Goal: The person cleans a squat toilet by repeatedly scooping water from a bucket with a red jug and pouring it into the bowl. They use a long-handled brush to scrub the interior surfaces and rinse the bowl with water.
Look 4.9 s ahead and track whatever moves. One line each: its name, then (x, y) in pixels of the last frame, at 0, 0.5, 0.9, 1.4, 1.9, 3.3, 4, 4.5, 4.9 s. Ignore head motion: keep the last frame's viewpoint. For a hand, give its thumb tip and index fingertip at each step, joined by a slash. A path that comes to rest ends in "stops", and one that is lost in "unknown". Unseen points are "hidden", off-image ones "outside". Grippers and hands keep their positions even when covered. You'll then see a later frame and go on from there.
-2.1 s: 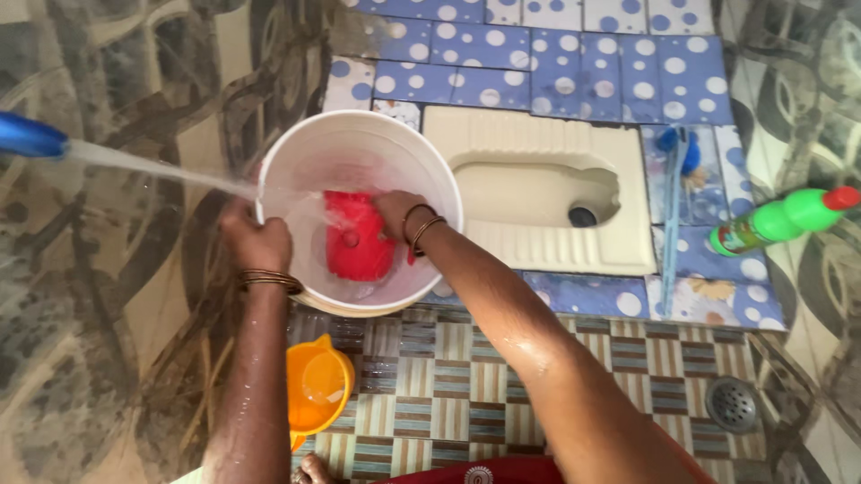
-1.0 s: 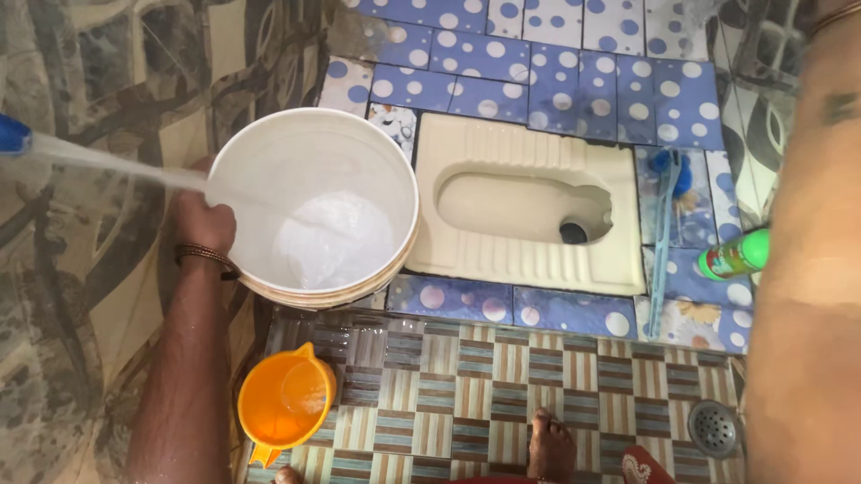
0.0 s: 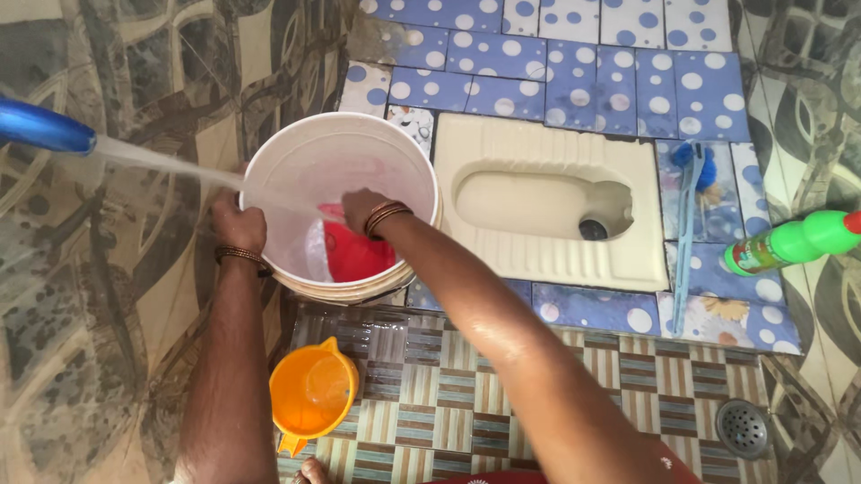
red plastic jug: (355, 247) (362, 248) (356, 245) (360, 246) (360, 242) (334, 220) stops
large white bucket: (342, 208) (346, 204) (344, 199) (349, 198) (349, 193) (335, 192) stops
left hand: (250, 210)/(249, 190) (251, 208)/(247, 167) (248, 202)/(247, 177) (276, 194)/(286, 150) (283, 201)/(291, 188) (277, 202)/(285, 185) (264, 200)/(281, 187) stops
right hand: (345, 219)/(347, 212) (352, 224)/(355, 196) (350, 239)/(350, 195) (365, 227)/(353, 199) (379, 242)/(361, 208) (319, 240)/(352, 222) (325, 249)/(342, 227) stops

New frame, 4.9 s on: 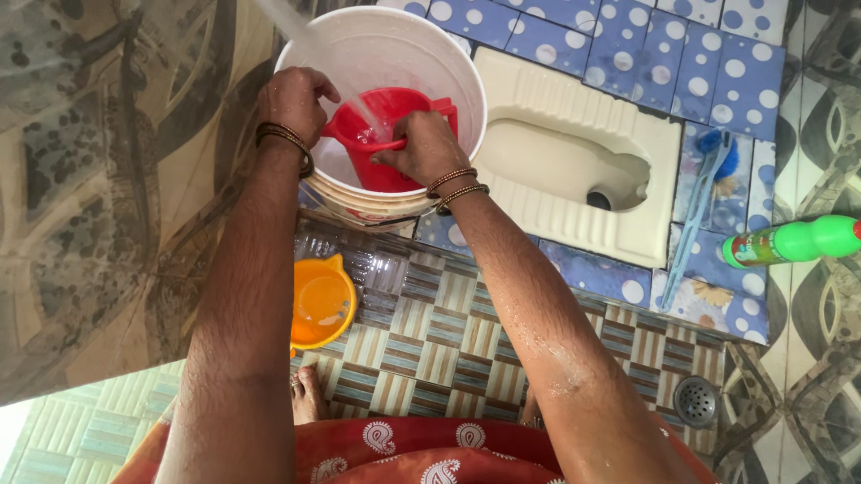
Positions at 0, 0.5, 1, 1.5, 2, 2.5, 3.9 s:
red plastic jug: (385, 137) (386, 136) (390, 141) (582, 82) (635, 45) (719, 93) (372, 161)
large white bucket: (382, 113) (381, 116) (389, 130) (389, 125) (396, 116) (395, 123) (392, 114)
left hand: (312, 109)/(333, 98) (315, 110)/(334, 99) (332, 114)/(343, 95) (423, 155)/(396, 112) (416, 160)/(410, 139) (414, 164)/(411, 155) (456, 174)/(429, 175)
right hand: (377, 166)/(395, 151) (380, 162)/(396, 148) (389, 170)/(395, 160) (608, 133)/(621, 114) (626, 25)/(648, 1) (712, 64)/(747, 38) (392, 143)/(399, 136)

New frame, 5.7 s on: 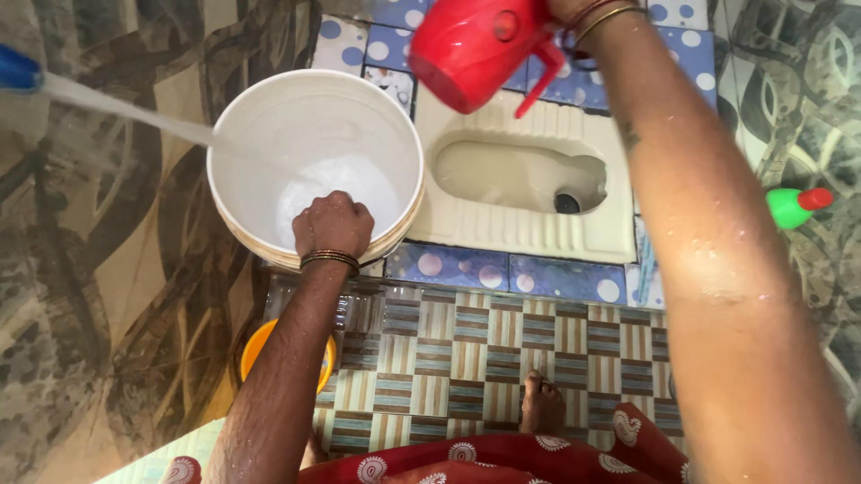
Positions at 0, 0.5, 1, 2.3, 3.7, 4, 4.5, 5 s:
red plastic jug: hidden (694, 73) (771, 313) (489, 218) (332, 213) (327, 220) (356, 111) (619, 251)
blue long-handled toilet brush: (643, 258) (643, 258) (643, 258) (646, 190) (521, 174) stops
left hand: (355, 207)/(347, 217) (356, 206)/(347, 216) (355, 209)/(346, 216) (479, 260)/(499, 249) (344, 210)/(315, 194) (317, 221)/(308, 211) (327, 136)/(354, 125) (548, 214)/(555, 193)

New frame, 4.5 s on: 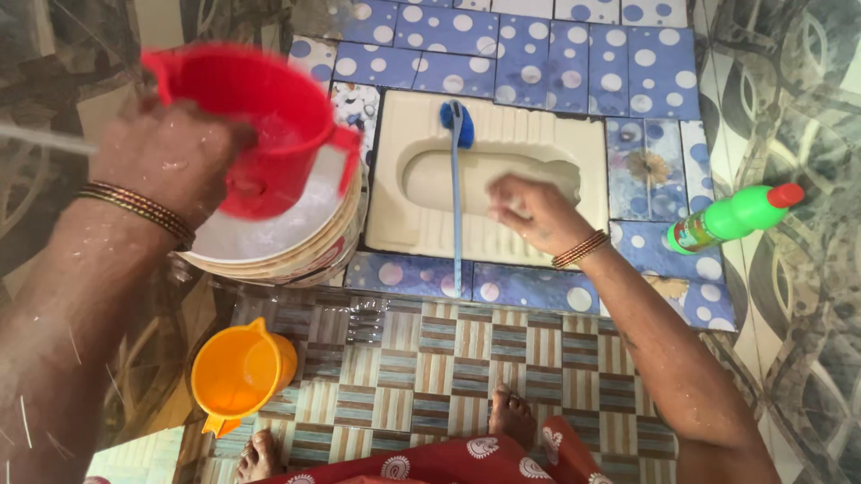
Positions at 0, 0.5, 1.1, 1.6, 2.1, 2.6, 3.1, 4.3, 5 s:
red plastic jug: (253, 132) (556, 268) (579, 219) (585, 167) (575, 145) (583, 128) (543, 108) (279, 243) (236, 152)
blue long-handled toilet brush: (456, 191) (456, 191) (454, 189) (440, 231) (445, 222) (455, 217) (446, 231) (421, 239) (426, 263)
left hand: (220, 160)/(255, 146) (492, 228)/(501, 205) (436, 238)/(436, 222) (419, 259)/(427, 245) (427, 264)/(430, 231) (435, 251)/(436, 236) (443, 242)/(448, 243) (433, 283)/(438, 275) (429, 271)/(434, 264)
right hand: (487, 215)/(490, 192) (556, 269)/(556, 259) (577, 234)/(581, 217) (552, 189)/(555, 196) (535, 177)/(536, 172) (536, 180)/(545, 181) (530, 178)/(533, 174) (286, 234)/(289, 205) (274, 124)/(258, 106)

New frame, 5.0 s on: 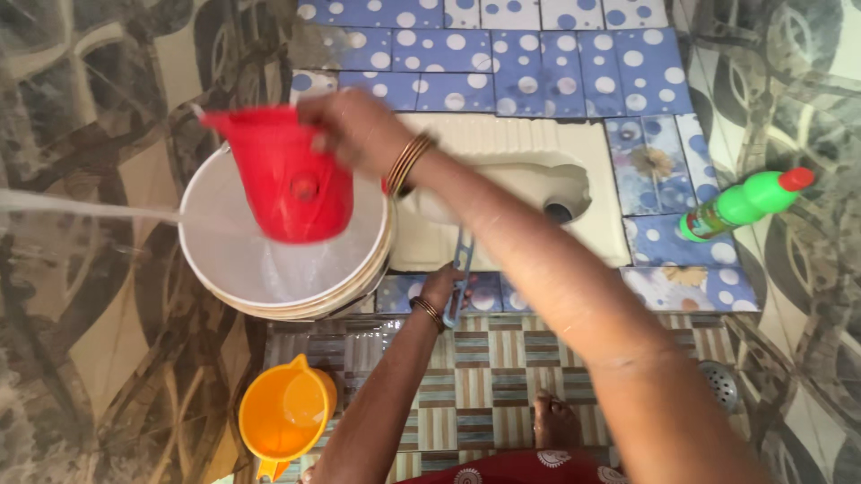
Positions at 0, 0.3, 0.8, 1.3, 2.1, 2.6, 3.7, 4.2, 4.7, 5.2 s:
red plastic jug: (289, 172) (476, 119) (742, 127) (728, 288) (677, 205) (679, 219) (662, 176) (595, 196) (624, 175) (608, 133)
blue long-handled toilet brush: (461, 262) (471, 245) (478, 242) (495, 232) (506, 218) (498, 182) (451, 61) (440, 87) (431, 77) (385, 48)
left hand: (461, 270)/(464, 264) (464, 263)/(468, 257) (465, 263)/(468, 255) (475, 246)/(481, 241) (468, 267)/(468, 235) (482, 262)/(468, 223) (465, 142)/(451, 114) (454, 126)/(440, 118) (436, 130)/(420, 112) (416, 120)/(383, 78)
right hand: (323, 142)/(306, 126) (455, 56)/(437, 48) (734, 84)/(721, 65) (686, 250)/(668, 245) (670, 186)/(652, 169) (686, 188)/(676, 178) (688, 156)/(669, 137) (617, 194)/(615, 185) (637, 174)/(647, 169) (632, 144)/(646, 140)

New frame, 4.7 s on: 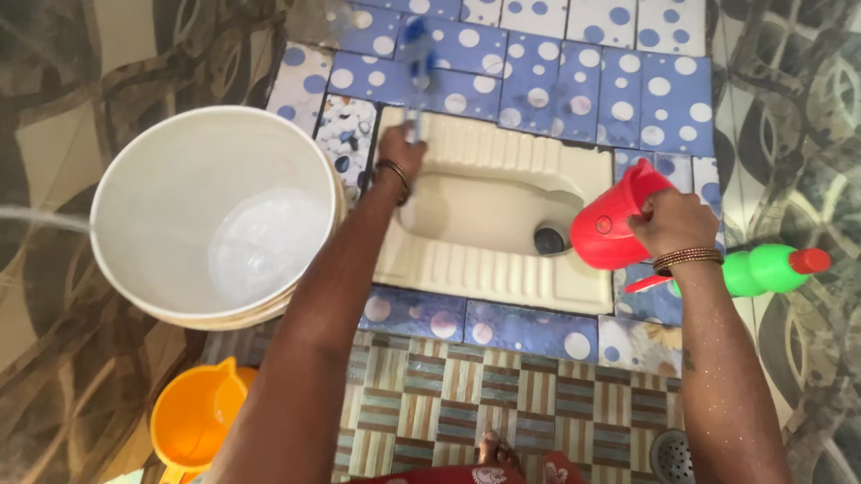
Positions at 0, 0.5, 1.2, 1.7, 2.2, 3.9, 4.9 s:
red plastic jug: (619, 222) (602, 180) (284, 209) (288, 261) (283, 259) (787, 147) (703, 352)
blue long-handled toilet brush: (416, 91) (348, 61) (215, 94) stops
large white bucket: (219, 218) (219, 218) (181, 240) (152, 244) (140, 243) (214, 234) (209, 236)
left hand: (426, 143)/(414, 121) (397, 135)/(367, 85) (185, 258)/(182, 247) (170, 254)/(161, 228) (157, 258)/(151, 223) (171, 250)/(150, 213) (171, 243)/(166, 219)
right hand: (633, 223)/(645, 220) (625, 197)/(642, 195) (212, 236)/(189, 215) (265, 255)/(275, 223) (277, 244)/(258, 217) (769, 113)/(802, 101) (668, 343)/(687, 316)

